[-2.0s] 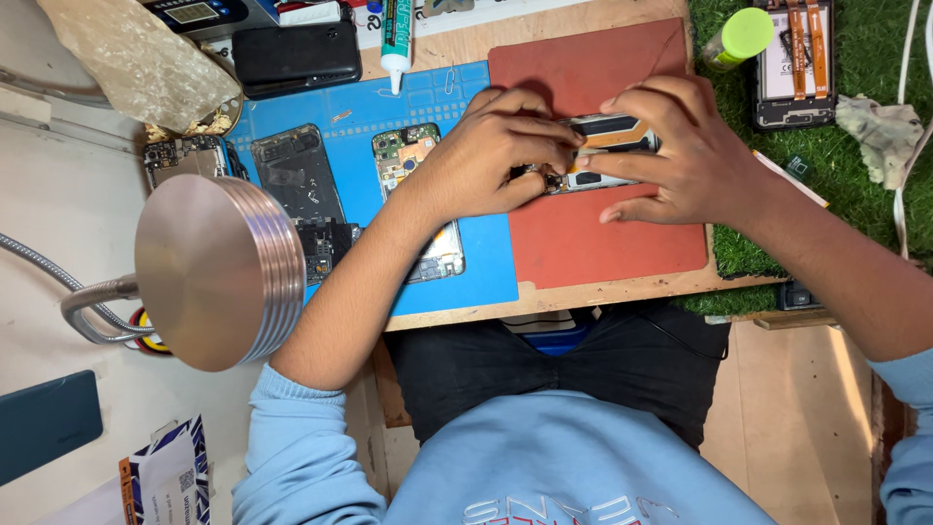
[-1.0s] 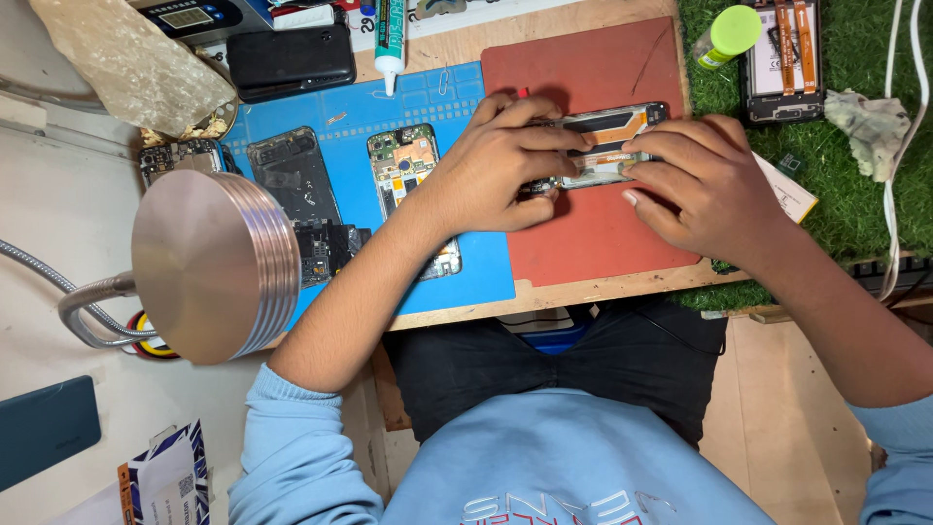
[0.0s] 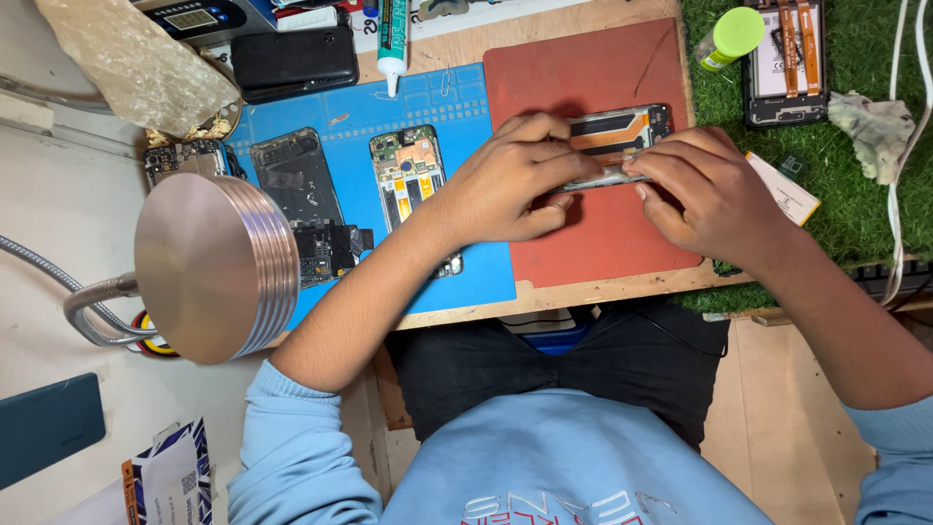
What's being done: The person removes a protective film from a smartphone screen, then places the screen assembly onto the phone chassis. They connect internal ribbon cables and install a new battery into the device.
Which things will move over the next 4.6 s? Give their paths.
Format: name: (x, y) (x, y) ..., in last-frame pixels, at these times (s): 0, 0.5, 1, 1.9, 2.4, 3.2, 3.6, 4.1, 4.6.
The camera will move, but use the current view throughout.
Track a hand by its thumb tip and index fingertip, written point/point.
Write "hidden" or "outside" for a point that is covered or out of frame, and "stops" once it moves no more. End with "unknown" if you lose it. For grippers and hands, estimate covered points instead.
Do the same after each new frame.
white phone battery with green pull tab: (780, 193) (780, 193) (780, 193) (766, 201) (720, 148) (623, 122) (603, 134) (604, 148) (610, 145)
left hand: (560, 203)/(593, 167) (580, 221)/(588, 165) (573, 222)/(589, 177) (581, 230)/(594, 180) (583, 235)/(594, 180) (582, 233)/(587, 181) (588, 225)/(556, 190) (527, 112)/(534, 98) (502, 97)/(526, 88)
right hand: (642, 188)/(635, 167) (625, 192)/(621, 150) (640, 198)/(635, 180) (746, 221)/(805, 152) (745, 147)/(767, 91) (646, 123)/(646, 105) (618, 153)/(613, 147) (615, 170)/(614, 170) (620, 163)/(628, 176)

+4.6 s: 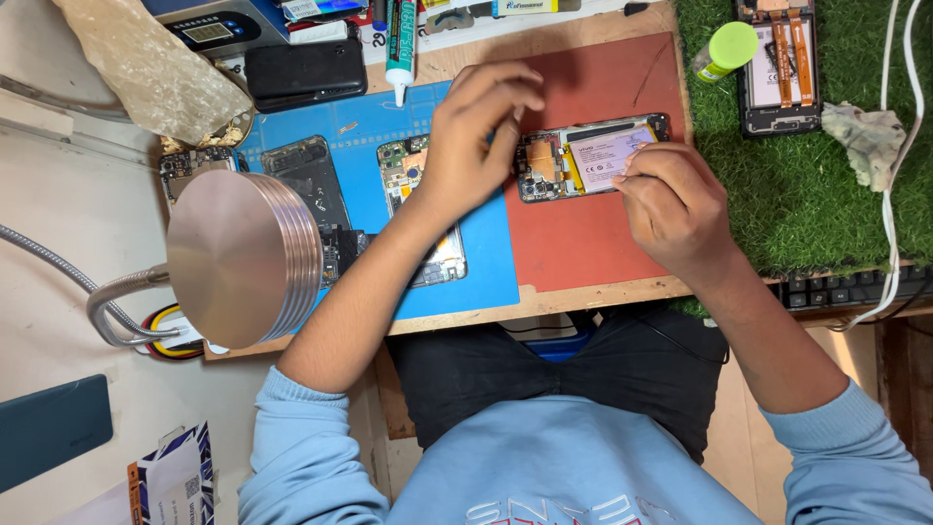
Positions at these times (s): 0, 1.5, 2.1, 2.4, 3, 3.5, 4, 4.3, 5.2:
white phone battery with green pull tab: (609, 159) (622, 143) (620, 147) stops
left hand: (508, 114)/(530, 106) (577, 177)/(585, 152) (569, 183)/(581, 163) (569, 180)/(580, 161) (569, 182)/(579, 154) (569, 183)/(581, 151) (574, 173)/(595, 139) (574, 185)/(589, 152) (569, 192)/(582, 162)
right hand: (621, 176)/(629, 188) (631, 191)/(634, 163) (637, 212)/(624, 192) (637, 219)/(619, 196) (640, 218)/(631, 202) (636, 223)/(628, 205) (632, 224)/(615, 198) (631, 224)/(612, 205) (629, 225)/(611, 208)

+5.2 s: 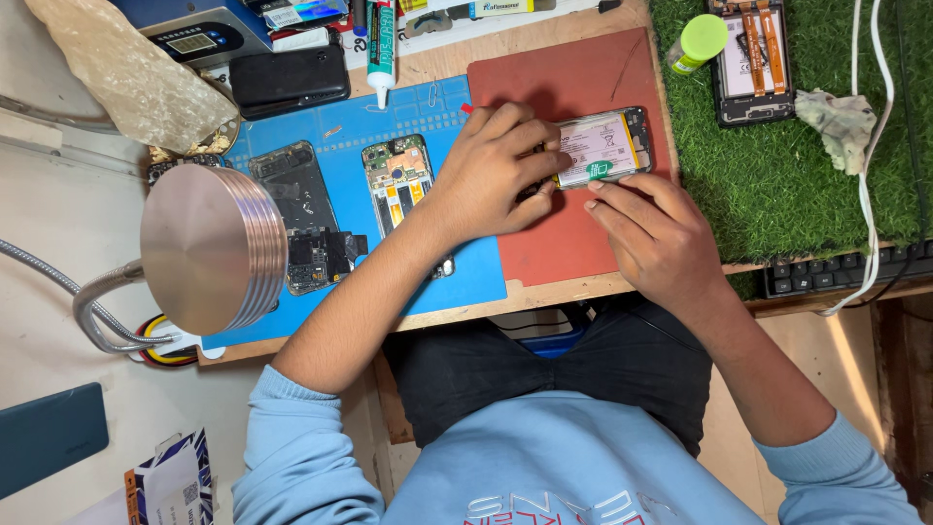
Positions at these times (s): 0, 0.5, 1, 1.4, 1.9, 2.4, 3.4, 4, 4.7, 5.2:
left hand: (553, 190)/(565, 160) (549, 191)/(556, 166) (546, 197)/(574, 164) (560, 209)/(584, 152) (558, 224)/(582, 154) (540, 206)/(556, 147) (507, 139)/(525, 121) (509, 149)/(526, 124) (504, 148)/(524, 118) (506, 148)/(523, 116)
right hand: (614, 220)/(595, 204) (601, 210)/(585, 195) (611, 196)/(602, 186) (630, 192)/(623, 183) (621, 186)/(618, 178) (604, 173)/(599, 149) (572, 151)/(552, 142) (571, 150)/(549, 141) (572, 140)/(537, 136) (582, 143)/(549, 140)

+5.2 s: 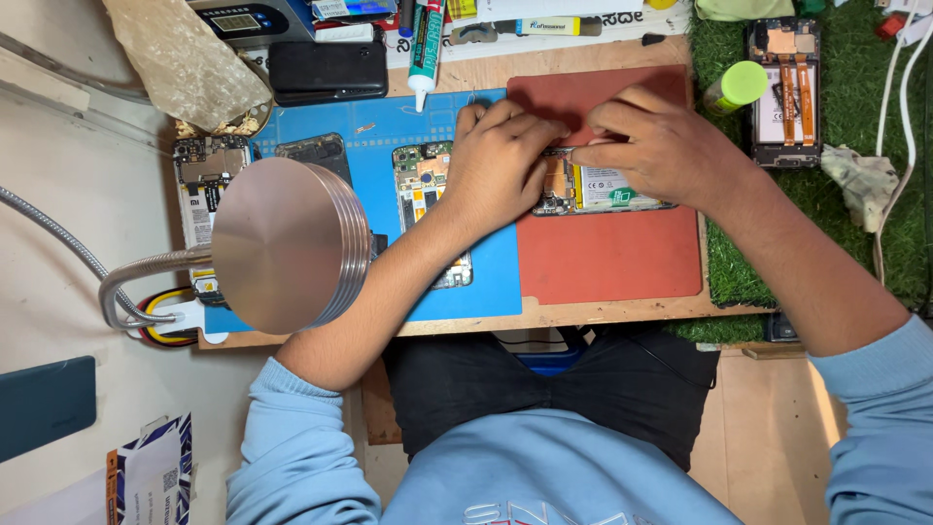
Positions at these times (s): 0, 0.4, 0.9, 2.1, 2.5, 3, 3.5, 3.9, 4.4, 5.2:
left hand: (538, 161)/(560, 132) (537, 161)/(561, 134) (546, 165)/(565, 149) (552, 174)/(558, 155) (551, 178)/(557, 159) (553, 176)/(554, 161) (557, 174)/(564, 158) (528, 137)/(549, 127) (548, 163)/(564, 156) (543, 157)/(567, 142)
right hand: (612, 165)/(581, 158) (638, 150)/(582, 158) (621, 175)/(623, 161) unknown

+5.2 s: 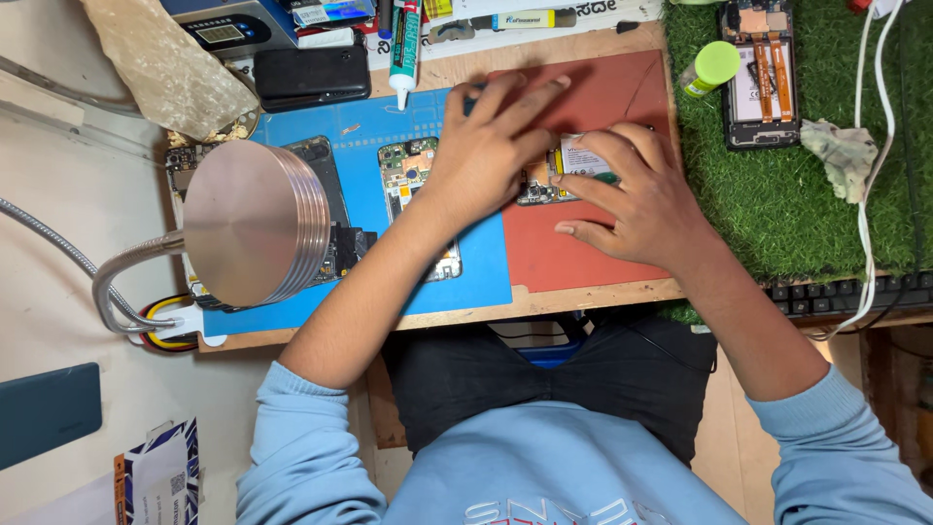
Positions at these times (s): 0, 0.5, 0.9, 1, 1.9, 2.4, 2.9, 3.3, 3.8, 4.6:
left hand: (527, 151)/(549, 135) (511, 140)/(541, 112) (520, 146)/(538, 137) (522, 149)/(540, 140) (535, 161)/(573, 133) (577, 190)/(577, 140) (574, 200)/(579, 146) (560, 190)/(576, 147) (574, 195)/(576, 148) (575, 198)/(574, 164)
right hand: (560, 229)/(568, 186) (554, 245)/(567, 191) (556, 247)/(567, 191) (555, 247)/(568, 190) (631, 146)/(616, 122) (642, 150)/(621, 131) (640, 155)/(623, 135) (617, 175)/(614, 169) (610, 171)/(611, 167) (632, 164)/(618, 167)

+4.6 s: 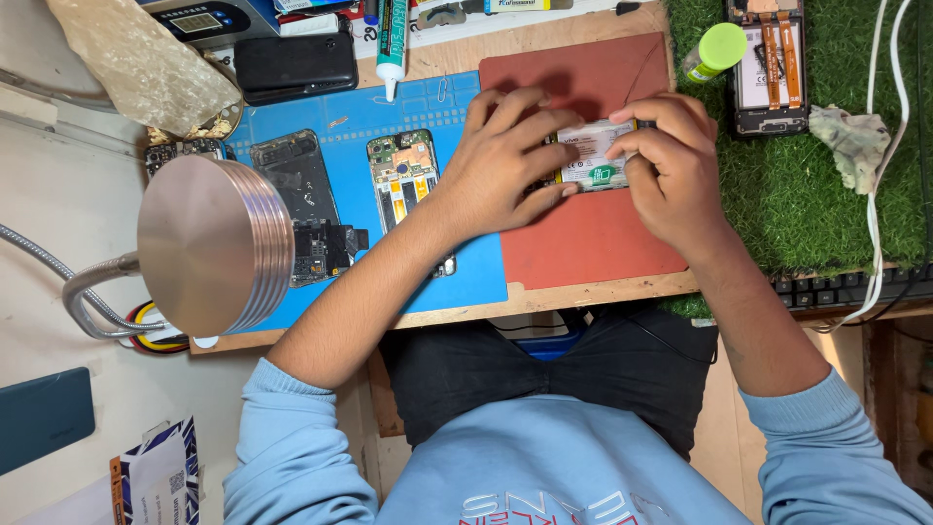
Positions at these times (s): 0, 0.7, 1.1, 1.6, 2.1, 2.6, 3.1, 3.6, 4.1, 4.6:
left hand: (571, 191)/(569, 155) (576, 211)/(576, 191) (576, 203)/(581, 185) (576, 198)/(581, 181) (576, 197)/(587, 176) (573, 194)/(581, 177) stops
right hand: (630, 154)/(615, 157) (628, 158)/(618, 167) (614, 171)/(604, 163) (620, 184)/(606, 182) (620, 191)/(605, 182) (604, 193)/(602, 184) (607, 186)/(603, 178) (611, 190)/(609, 187) stops

